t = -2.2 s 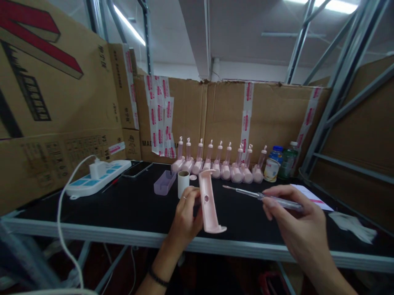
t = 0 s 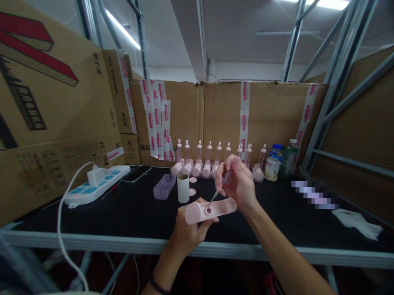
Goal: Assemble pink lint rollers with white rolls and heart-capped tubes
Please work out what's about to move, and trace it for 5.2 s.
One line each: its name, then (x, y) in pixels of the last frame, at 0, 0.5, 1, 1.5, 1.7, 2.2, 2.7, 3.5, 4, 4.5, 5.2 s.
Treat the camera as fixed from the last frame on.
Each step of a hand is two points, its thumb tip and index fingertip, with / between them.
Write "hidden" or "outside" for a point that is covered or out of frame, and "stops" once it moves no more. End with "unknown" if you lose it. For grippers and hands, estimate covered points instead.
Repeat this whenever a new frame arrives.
pink roller frame: (211, 210) (211, 206) (211, 208) (212, 207) (213, 207) (208, 205) (213, 199) (198, 192) stops
clear-handled screwdriver: (222, 184) (219, 180) (219, 182) (219, 182) (220, 183) (267, 158) (241, 191) (224, 181) (233, 196) (229, 197) (249, 189)
translucent purple handle tube: hidden hidden hidden hidden hidden hidden (202, 217) (197, 218) (196, 200) (208, 203) (209, 220)
pink heart cap: hidden hidden hidden hidden hidden hidden hidden hidden (220, 196) (215, 201) (233, 196)
left hand: (215, 217)/(214, 217) (216, 215)/(214, 211) (216, 216)/(213, 210) (218, 217)/(214, 208) (218, 217)/(215, 209) (214, 214)/(210, 214) (216, 220)/(208, 219) (208, 219)/(212, 218) (194, 202)/(189, 198) (210, 208)/(214, 195) (219, 225)/(214, 224)
right hand: (235, 159)/(230, 170) (233, 155)/(227, 167) (236, 157)/(230, 168) (233, 157)/(228, 169) (232, 158)/(227, 170) (266, 148)/(258, 149) (226, 206)/(225, 199) (214, 185)/(217, 188) (221, 203)/(217, 190) (216, 195)/(220, 208) unknown

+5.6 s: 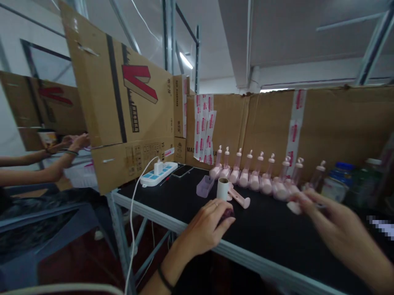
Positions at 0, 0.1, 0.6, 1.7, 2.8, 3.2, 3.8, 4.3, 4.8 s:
clear-handled screwdriver: (315, 205) (294, 212) (360, 247) stops
translucent purple handle tube: (227, 213) (225, 216) (212, 205) (207, 201) (208, 197) stops
pink heart cap: (294, 207) (279, 216) (225, 208) (219, 200) stops
pink roller frame: (311, 188) (311, 188) (311, 188) (311, 188) (312, 186) (310, 185) (288, 208) (282, 206) (270, 220)
purple tube with heart cap: (318, 175) (318, 175) (318, 175) (318, 175) (319, 171) (324, 173) (296, 188) (290, 187) (301, 208)
translucent purple roller cover: (311, 198) (311, 198) (311, 198) (311, 198) (312, 194) (311, 194) (282, 218) (278, 217) (260, 230)
white lint roll: hidden hidden hidden hidden hidden hidden (283, 215) (279, 214) (262, 227)
left hand: (232, 224)/(234, 221) (228, 224)/(231, 219) (212, 211)/(218, 201) (207, 204)/(208, 210) (208, 201)/(208, 204) (207, 201)/(208, 203) (209, 201)/(208, 202) (209, 200)/(209, 203) (263, 252)/(253, 203)
right hand: (290, 205)/(286, 210) (281, 209)/(280, 217) (229, 209)/(229, 208) (249, 222)/(241, 217) (313, 182)/(320, 179) (311, 185)/(318, 181) (303, 219)/(301, 219) (280, 204)/(285, 205) (268, 212)/(266, 216)

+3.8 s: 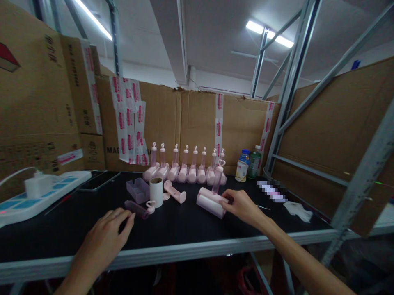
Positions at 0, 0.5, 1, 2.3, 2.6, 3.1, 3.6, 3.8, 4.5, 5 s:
pink roller frame: (213, 197) (209, 197) (198, 214) (195, 219) (177, 228) (172, 241) (186, 228) (190, 219) (181, 240) (188, 241)
purple tube with heart cap: (218, 178) (214, 178) (219, 195) (205, 255) (161, 274) hidden hidden hidden hidden hidden
translucent purple roller cover: (210, 206) (206, 207) (184, 230) (167, 216) (137, 238) stops
white lint roll: (210, 204) (207, 205) (189, 225) (190, 211) (176, 211) (183, 230) (194, 239) (189, 250) (146, 274) (154, 274)
round pink end cap: hidden hidden hidden hidden hidden (166, 215) (184, 217) (184, 232) (156, 252) (166, 250)
left hand: (134, 217)/(134, 218) (133, 216)/(134, 219) (192, 248)/(179, 204) (172, 225)/(197, 224) (172, 223)/(182, 221) (177, 243)/(179, 230) (173, 237)/(165, 228) (170, 262)/(178, 226) (168, 264)/(172, 250) (175, 270)/(179, 256)
right hand: (222, 202)/(221, 203) (206, 195)/(211, 195) (193, 208)/(194, 212) unknown

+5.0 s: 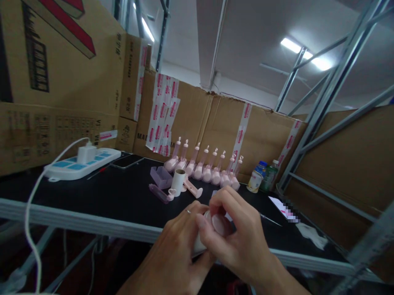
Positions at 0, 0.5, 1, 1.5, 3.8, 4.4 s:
pink roller frame: (220, 225) (220, 225) (217, 217) (209, 235) (247, 214) (247, 214)
purple tube with heart cap: hidden hidden hidden (234, 254) (266, 223) (266, 223)
white lint roll: (202, 239) (207, 242) (205, 235) (181, 224) (165, 202) (171, 204)
round pink end cap: (211, 224) (209, 227) (206, 232) (177, 218) hidden hidden
round pink end cap: hidden hidden hidden hidden (170, 188) (181, 200)
left hand: (212, 243)/(218, 232) (213, 245)/(216, 234) (219, 238)/(214, 226) (207, 228)/(196, 223) (174, 198)/(171, 189) (177, 211)/(180, 195)
right hand: (203, 218)/(214, 226) (203, 221)/(221, 225) (191, 212)/(218, 221) (201, 201)/(215, 214) unknown

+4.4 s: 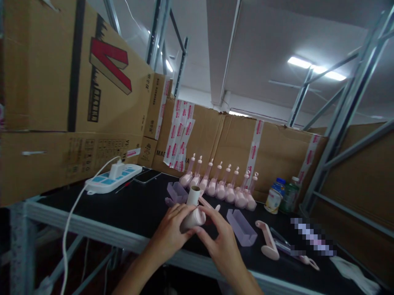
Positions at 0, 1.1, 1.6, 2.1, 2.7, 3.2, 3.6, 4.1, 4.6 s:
clear-handled screwdriver: (282, 238) (282, 238) (282, 238) (282, 238) (282, 238) (282, 238) (279, 231) (302, 220) (310, 232)
pink roller frame: (268, 238) (268, 238) (268, 238) (268, 238) (266, 232) (233, 227) (206, 224) (220, 250) (215, 247)
purple tube with heart cap: (292, 252) (292, 252) (292, 252) (292, 252) (280, 241) (239, 264) hidden hidden hidden
white lint roll: (192, 220) (174, 205) (163, 204) (165, 198) (167, 192) stops
left hand: (196, 227)/(199, 211) (182, 206)/(175, 198) (170, 201)/(164, 196) unknown
right hand: (198, 228)/(198, 211) outside unknown

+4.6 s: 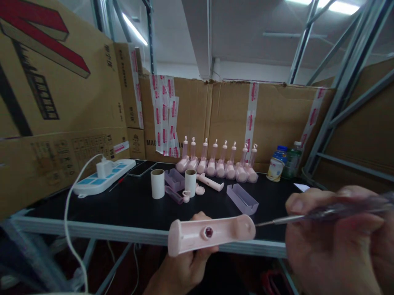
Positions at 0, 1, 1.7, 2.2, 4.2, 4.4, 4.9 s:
clear-handled screwdriver: (320, 214) (287, 207) (273, 203) (267, 205) hidden (238, 223) (263, 224)
pink roller frame: (211, 233) (215, 231) (224, 245) (222, 247) (198, 219) (208, 219) (216, 197)
purple tube with heart cap: hidden hidden hidden hidden hidden (191, 231) (164, 193)
left hand: (212, 242)/(215, 243) (214, 235)/(211, 201) (237, 264)/(225, 282) (239, 267)/(223, 272) (205, 229)/(204, 230) (211, 228)/(206, 231) (172, 193)/(169, 188)
right hand: (361, 209)/(338, 205) (297, 206)/(302, 204) (288, 182)/(280, 194) (282, 187)/(274, 195) unknown

